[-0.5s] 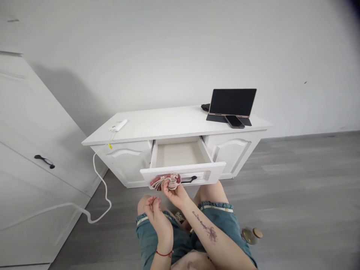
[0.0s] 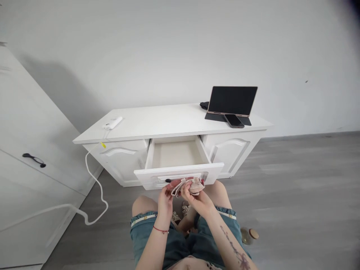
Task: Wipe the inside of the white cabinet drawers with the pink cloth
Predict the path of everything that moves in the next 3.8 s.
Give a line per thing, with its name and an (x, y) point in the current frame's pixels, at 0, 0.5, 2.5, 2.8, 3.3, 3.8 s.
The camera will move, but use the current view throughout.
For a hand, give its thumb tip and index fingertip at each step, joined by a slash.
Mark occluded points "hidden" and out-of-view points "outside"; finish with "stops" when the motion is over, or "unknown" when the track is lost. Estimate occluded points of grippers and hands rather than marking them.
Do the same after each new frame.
pink patterned cloth: (187, 185) (216, 176) (193, 197) (191, 197) (191, 200) (186, 206)
white drawer with black handle: (179, 176) (180, 176) (176, 147) stops
left hand: (168, 185)/(169, 186) (176, 180)/(175, 182) (190, 195)/(189, 199) (186, 195)/(184, 191) (184, 196)/(183, 190) (181, 200)/(178, 190)
right hand: (190, 185)/(189, 183) (220, 175)/(219, 171) (199, 207)/(195, 196) (200, 199)/(196, 190) (203, 196)/(202, 187) (196, 199)/(193, 190)

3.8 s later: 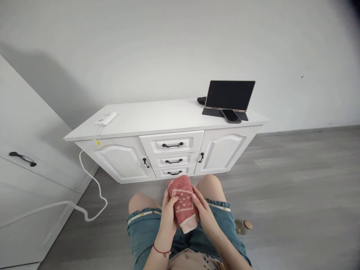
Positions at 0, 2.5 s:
pink patterned cloth: (183, 202) (204, 189)
white drawer with black handle: (174, 160) (177, 185)
left hand: (178, 196)/(175, 186) (177, 185)/(174, 189)
right hand: (193, 195)/(190, 186) (205, 192)/(203, 191)

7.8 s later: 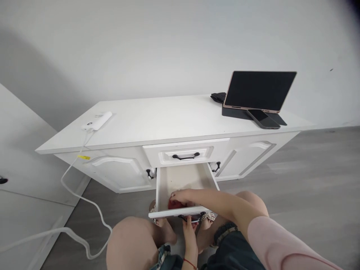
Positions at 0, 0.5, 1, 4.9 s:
pink patterned cloth: hidden (172, 189) hidden (204, 193)
white drawer with black handle: hidden (190, 214) (190, 208) (188, 192)

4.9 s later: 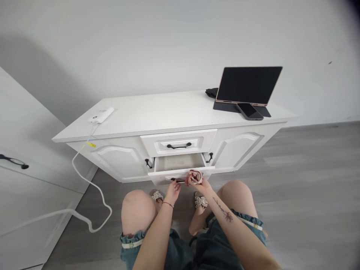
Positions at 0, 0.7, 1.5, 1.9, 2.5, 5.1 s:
pink patterned cloth: (195, 178) (211, 176) (228, 173) (215, 171) (201, 183) hidden
white drawer with black handle: (181, 177) (180, 173) (179, 161) stops
left hand: (178, 180)/(176, 180) (179, 176)/(175, 178) (179, 162)/(175, 163) unknown

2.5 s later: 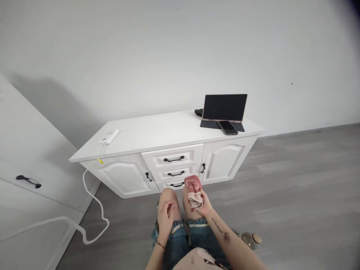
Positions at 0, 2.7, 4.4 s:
pink patterned cloth: (193, 191) hidden (198, 155)
white drawer with black handle: (174, 157) (172, 158) (178, 189)
left hand: (172, 206)/(174, 205) (170, 160)/(170, 160) (176, 190)/(173, 191)

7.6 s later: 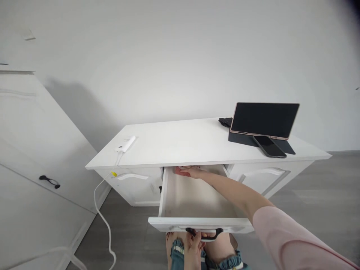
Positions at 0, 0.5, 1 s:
pink patterned cloth: hidden (191, 198) (202, 204)

